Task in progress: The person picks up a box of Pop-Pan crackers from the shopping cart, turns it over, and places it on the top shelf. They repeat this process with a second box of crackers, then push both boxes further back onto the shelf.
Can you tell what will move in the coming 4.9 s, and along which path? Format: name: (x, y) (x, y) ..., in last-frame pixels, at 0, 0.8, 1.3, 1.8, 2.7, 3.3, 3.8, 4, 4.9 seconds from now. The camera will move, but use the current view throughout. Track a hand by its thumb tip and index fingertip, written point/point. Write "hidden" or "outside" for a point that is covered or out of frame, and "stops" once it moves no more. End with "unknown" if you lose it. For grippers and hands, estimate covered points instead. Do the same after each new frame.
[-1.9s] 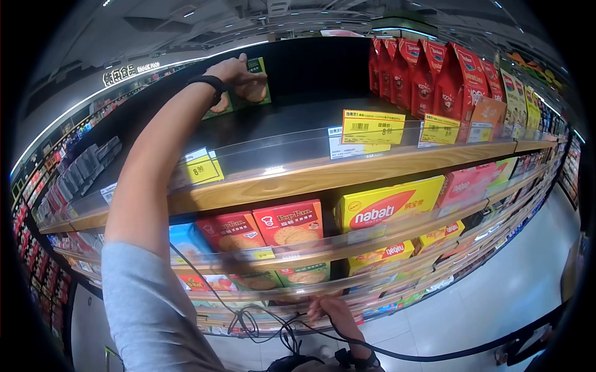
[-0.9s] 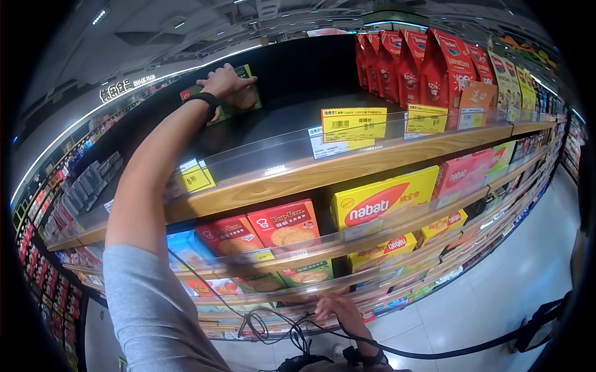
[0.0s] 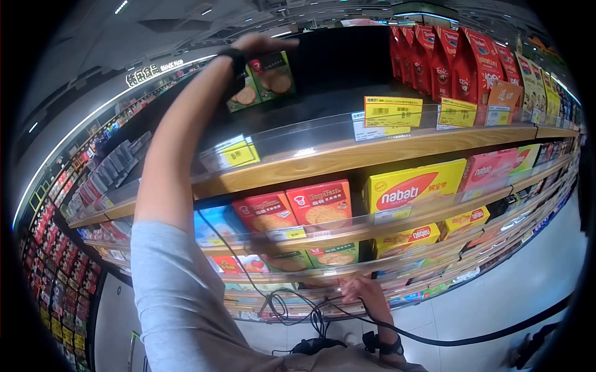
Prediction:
left hand: (296, 47)/(271, 37) (234, 77)/(232, 49) (266, 79)/(259, 54) (263, 77)/(269, 51) (276, 88)/(284, 58) (276, 85)/(281, 57) (107, 79)/(123, 44) (86, 187)/(80, 139) (146, 311)/(149, 280)
right hand: (356, 278)/(346, 284) (298, 304)/(296, 312) (336, 294)/(328, 299) (325, 290)/(320, 295) (331, 286)/(325, 289) (336, 285)/(330, 290) (307, 286)/(304, 294) (278, 297)/(278, 306) (256, 312)/(256, 319)

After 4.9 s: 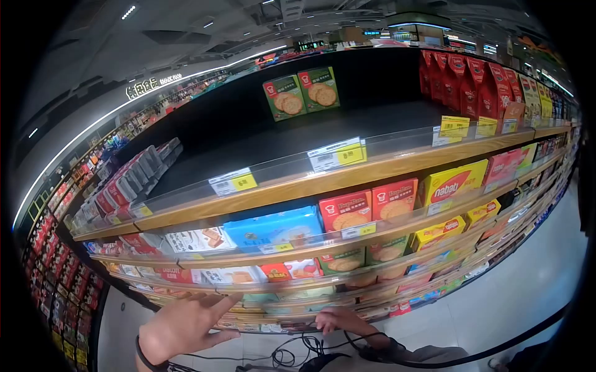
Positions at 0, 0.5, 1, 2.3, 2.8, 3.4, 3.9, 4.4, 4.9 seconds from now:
left hand: (238, 331)/(234, 293) (337, 77)/(332, 46) (339, 81)/(303, 69) (330, 24)/(294, 27) (227, 195)/(237, 161) (184, 308)/(184, 290) outside outside outside
right hand: (321, 313)/(318, 321) (368, 291)/(362, 297) (397, 268)/(391, 276) (376, 272)/(373, 280) (326, 307)/(324, 315) (298, 318)/(298, 325) (266, 345)/(271, 349) (262, 357)/(266, 359) (273, 360)/(277, 361)

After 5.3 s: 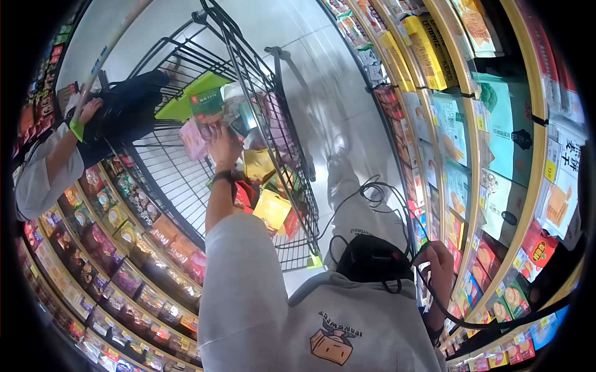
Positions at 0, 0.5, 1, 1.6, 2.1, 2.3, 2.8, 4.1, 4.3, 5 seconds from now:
green Pop-Pan cracker box: (248, 115) (248, 115) (259, 110) (238, 128) (240, 179) (397, 247) (444, 335) (432, 337) (431, 339) (427, 345)
green Pop-Pan cracker box: (233, 138) (243, 140) (260, 146) (251, 161) (267, 239) (363, 298) (405, 341) (396, 339) (396, 341) (395, 349)
left hand: (240, 136)/(225, 125) (246, 137)/(226, 127) (272, 122)/(258, 119) (240, 139)/(227, 137) (208, 222)/(215, 198) (360, 287)/(374, 249) (443, 322)/(432, 315) (438, 314)/(431, 315) (439, 318)/(429, 318) (438, 325)/(429, 328)
right hand: (430, 246)/(426, 247) (437, 243)/(432, 242) (434, 243)/(429, 242) (434, 250)/(429, 247) (433, 288)/(440, 278) (439, 335)/(461, 322) (444, 354)/(459, 346) (438, 357)/(448, 349) (436, 359)/(447, 351) (431, 364)/(444, 353)

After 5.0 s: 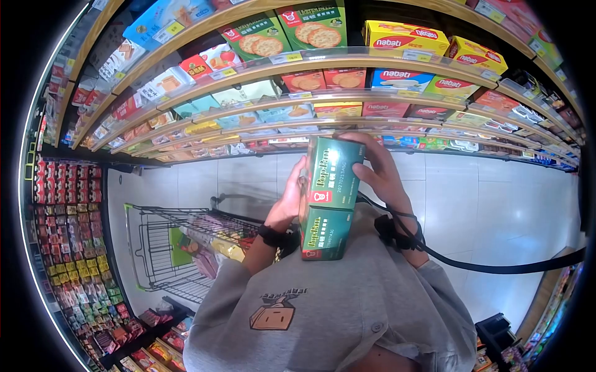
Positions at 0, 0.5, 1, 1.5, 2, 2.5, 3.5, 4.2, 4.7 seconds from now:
green Pop-Pan cracker box: (333, 173) (338, 176) (342, 178) (334, 158) (273, 74) (297, 40) (270, 67) (290, 148) (315, 184)
green Pop-Pan cracker box: (325, 232) (327, 235) (329, 236) (315, 218) (243, 156) (300, 138) (313, 135) (302, 234) (314, 250)
left hand: (299, 154)/(332, 165) (300, 150)/(336, 161) (303, 151)/(338, 160) (286, 135)/(308, 134) (219, 65)/(215, 66) (208, 66)/(230, 48) (222, 96)/(253, 75) (320, 158)/(359, 172) (307, 183)/(332, 194)
right hand: (353, 167)/(344, 135) (361, 170)/(354, 138) (368, 171)/(359, 139) (395, 152)/(381, 125) (393, 148)/(378, 134) (388, 157)/(391, 109) (377, 144)/(383, 96) (348, 178)/(340, 123) (353, 207)/(340, 159)

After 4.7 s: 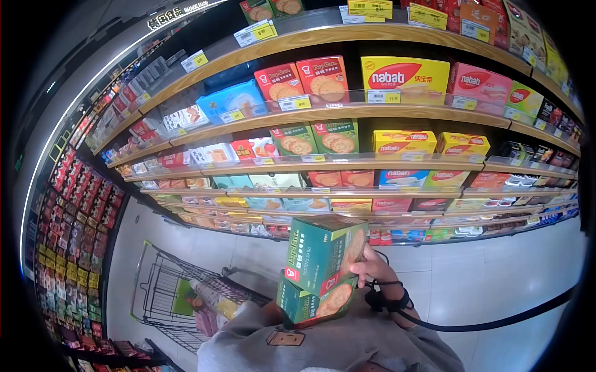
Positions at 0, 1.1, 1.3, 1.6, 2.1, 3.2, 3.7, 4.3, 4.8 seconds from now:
green Pop-Pan cracker box: (324, 251) (337, 247) (335, 248) (336, 249) (266, 168) (287, 0) (283, 2) stops
green Pop-Pan cracker box: (317, 299) (344, 293) (340, 295) (340, 296) (272, 233) (248, 19) stops
left hand: (318, 250)/(336, 262) (323, 288)/(298, 249) (320, 284)/(298, 247) (320, 280)/(301, 252) (245, 253)/(195, 182) outside (275, 0)/outside (269, 4)/outside (275, 1)/outside
right hand: (348, 264)/(344, 235) (356, 285)/(353, 253) (353, 284)/(353, 256) (351, 285)/(352, 260) (395, 223)/(371, 214) (395, 197)/(385, 195) (373, 185)/(364, 184) (366, 178)/(362, 178) (366, 177)/(360, 178)

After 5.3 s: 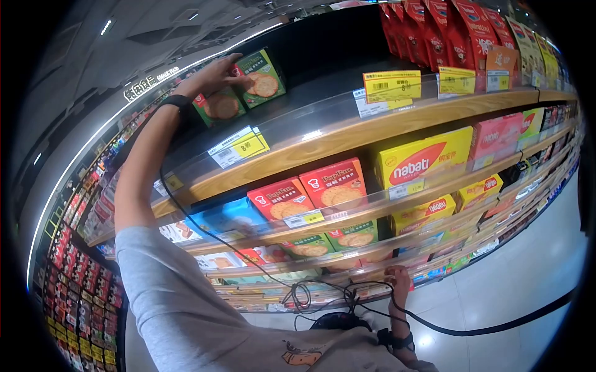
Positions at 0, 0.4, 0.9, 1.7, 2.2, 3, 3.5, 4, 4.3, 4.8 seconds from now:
green Pop-Pan cracker box: (219, 102) (221, 99) (227, 96) (228, 95) (200, 138) hidden hidden hidden hidden hidden
left hand: (246, 78)/(237, 52) (212, 96)/(219, 70) (220, 94)/(226, 61) (223, 102)/(223, 66) (96, 88)/(96, 26) outside outside outside outside outside
right hand: (397, 268)/(390, 268) (393, 259)/(387, 260) (383, 264)/(379, 267) (368, 269)/(365, 273) (351, 285)/(349, 286) (324, 353)/(328, 356) (293, 369)/(298, 371) (284, 370)/outside outside (291, 369)/(294, 371)

